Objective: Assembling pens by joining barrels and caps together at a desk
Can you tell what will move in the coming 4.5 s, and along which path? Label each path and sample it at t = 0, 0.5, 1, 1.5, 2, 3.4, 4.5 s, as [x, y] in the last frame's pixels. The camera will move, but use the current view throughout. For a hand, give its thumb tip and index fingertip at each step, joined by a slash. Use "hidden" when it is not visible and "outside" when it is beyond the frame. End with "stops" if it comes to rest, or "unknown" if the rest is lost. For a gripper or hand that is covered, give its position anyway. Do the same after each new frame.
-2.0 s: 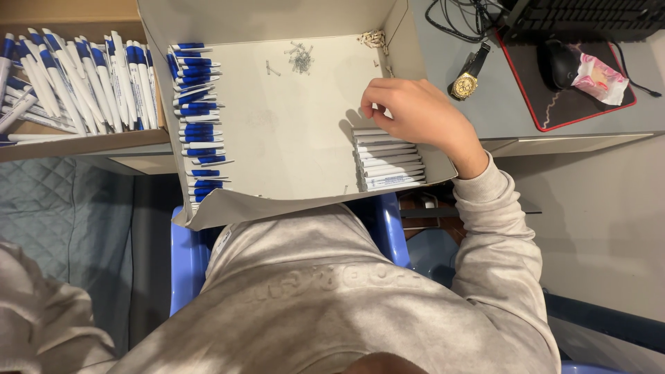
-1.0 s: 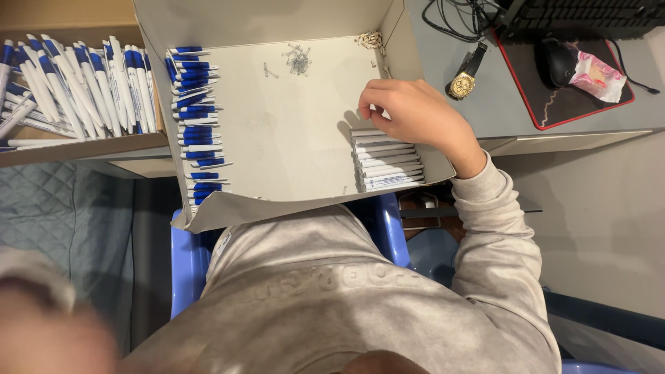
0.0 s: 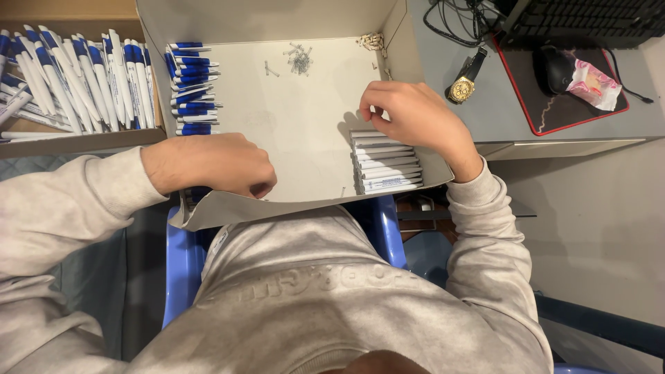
left hand: [253, 201]/[246, 194] [250, 197]/[243, 193] [246, 192]/[241, 192] [255, 191]/[249, 190] [266, 109]/[255, 113] [261, 88]/[250, 81] [244, 79]/[245, 84]

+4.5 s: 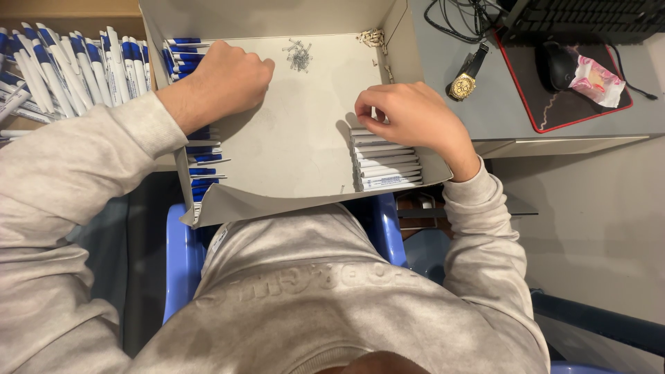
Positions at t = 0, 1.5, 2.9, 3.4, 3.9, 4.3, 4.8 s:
left hand: [244, 77]/[245, 81] [325, 136]/[291, 130] [266, 140]/[295, 144] [298, 147]/[291, 149] [300, 153]/[288, 152] stops
right hand: [369, 116]/[368, 120] [329, 131]/[349, 133] [334, 149]/[342, 148] stops

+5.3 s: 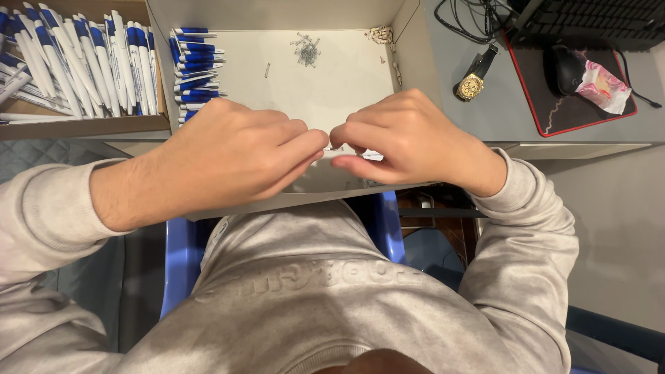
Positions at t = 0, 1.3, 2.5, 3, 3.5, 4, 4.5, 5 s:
white pen barrel: hidden [372, 128] [371, 137] [355, 144] [332, 144] [330, 144] [318, 139] [305, 146]
thin white ink refill: [327, 149] [293, 143] [316, 141] [321, 143] hidden hidden hidden hidden
small metal spring: [334, 149] [300, 142] [320, 141] [325, 143] hidden hidden hidden hidden
left hand: [313, 149]/[287, 152] [284, 144]/[261, 146] [303, 142]/[278, 147] [308, 144]/[285, 148] [317, 146]/[313, 138] [318, 146]/[302, 140] [308, 139]/[292, 131] [299, 134]/[294, 132]
right hand: [333, 155]/[342, 142] [372, 128]/[374, 127] [361, 135]/[355, 124] [340, 144]/[339, 133] [330, 152]/[351, 137] [331, 149]/[345, 131] [365, 65]/[377, 64] [397, 57]/[392, 60]

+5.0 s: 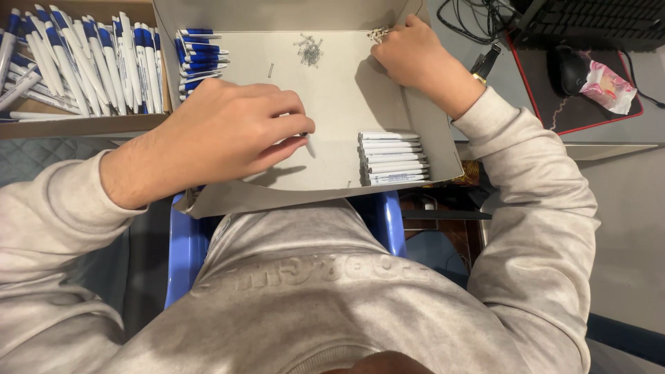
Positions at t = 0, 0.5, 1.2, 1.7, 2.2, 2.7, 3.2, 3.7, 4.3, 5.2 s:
white pen barrel: [309, 144] [306, 145] [308, 151] [312, 156] [315, 146] [318, 137] [319, 136] [317, 137] stops
left hand: [302, 132]/[297, 131] [300, 133]/[295, 133] [306, 142]/[298, 139] [312, 143]/[299, 140] [317, 137]/[305, 136] [317, 138]/[314, 134] [318, 138]/[316, 134] [313, 142]/[312, 144] [316, 142]/[307, 144] [313, 142]/[303, 144]
right hand: [400, 58]/[395, 61] [403, 60]/[394, 62] [403, 61]/[393, 65] [400, 63]/[392, 64] [396, 37]/[386, 41] [335, 113]/[339, 108] [331, 135]/[323, 129] [324, 138]/[329, 139] [324, 135]/[329, 142] [321, 133]/[333, 140]

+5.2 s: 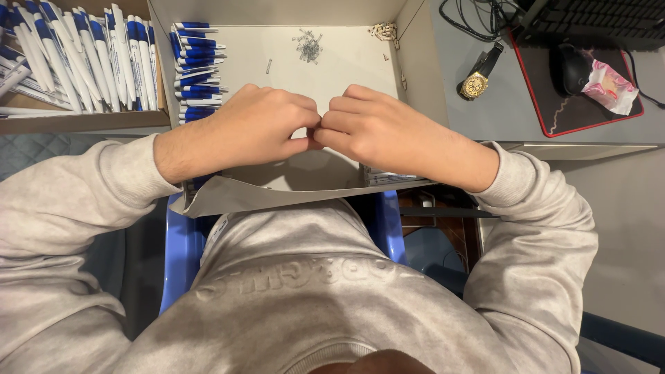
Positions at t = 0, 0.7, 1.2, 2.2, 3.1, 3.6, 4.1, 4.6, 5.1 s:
white pen barrel: [313, 133] [317, 141] [315, 140] [318, 140] [316, 134] [332, 122] [363, 122] [368, 123] [361, 140]
blue pen cap with clip: hidden hidden hidden hidden hidden hidden [288, 99] [295, 123] [305, 133]
left hand: [312, 140]/[302, 142] [286, 116]/[282, 107] [225, 76]/[222, 71] [178, 64]/[191, 76] [211, 73]/[204, 65] [247, 71]/[243, 56] [273, 107]/[285, 90] [290, 129]/[282, 117] [301, 142]/[288, 127]
right hand: [320, 132]/[332, 139] [326, 137]/[313, 128] [326, 137]/[311, 127] [318, 145]/[322, 132] [320, 131]/[311, 113] [329, 123]/[313, 117] [336, 116]/[313, 107] [332, 114]/[328, 109] [326, 125]/[321, 125]

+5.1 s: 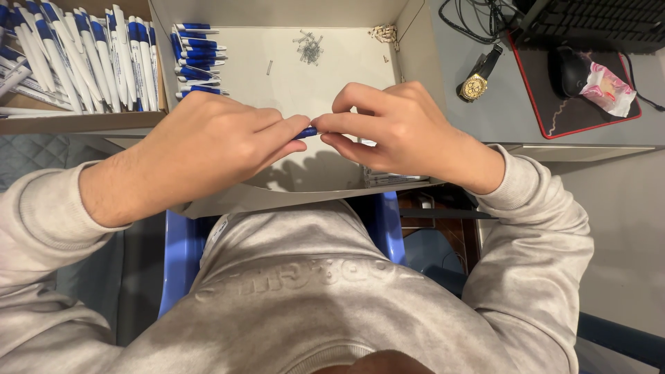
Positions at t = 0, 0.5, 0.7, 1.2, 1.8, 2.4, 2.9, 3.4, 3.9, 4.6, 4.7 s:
white pen barrel: [362, 140] [362, 140] [362, 141] [362, 143] [362, 144] [349, 137] [349, 146] [349, 151] [346, 171] [359, 161] [357, 161]
blue pen cap with clip: [306, 133] [306, 135] [306, 134] [306, 134] [311, 137] [316, 138] [317, 153] [299, 154] [283, 182] [293, 176] [289, 173]
left hand: [302, 142]/[289, 127] [303, 143]/[281, 133] [302, 142]/[275, 136] [302, 142]/[275, 138] [307, 145]/[285, 136] [307, 143]/[284, 138] [301, 143]/[299, 149] [301, 159]/[299, 148] [292, 188]/[297, 170] [288, 181]/[307, 163] [290, 177]/[306, 158]
right hand: [327, 125]/[322, 125] [326, 127]/[323, 124] [326, 125]/[322, 124] [326, 125]/[324, 125] [328, 130]/[325, 126] [319, 141]/[319, 120] [323, 156]/[336, 139] [346, 164]/[343, 137] [375, 167]/[370, 158] [388, 155]/[372, 153] [391, 155]/[373, 155]

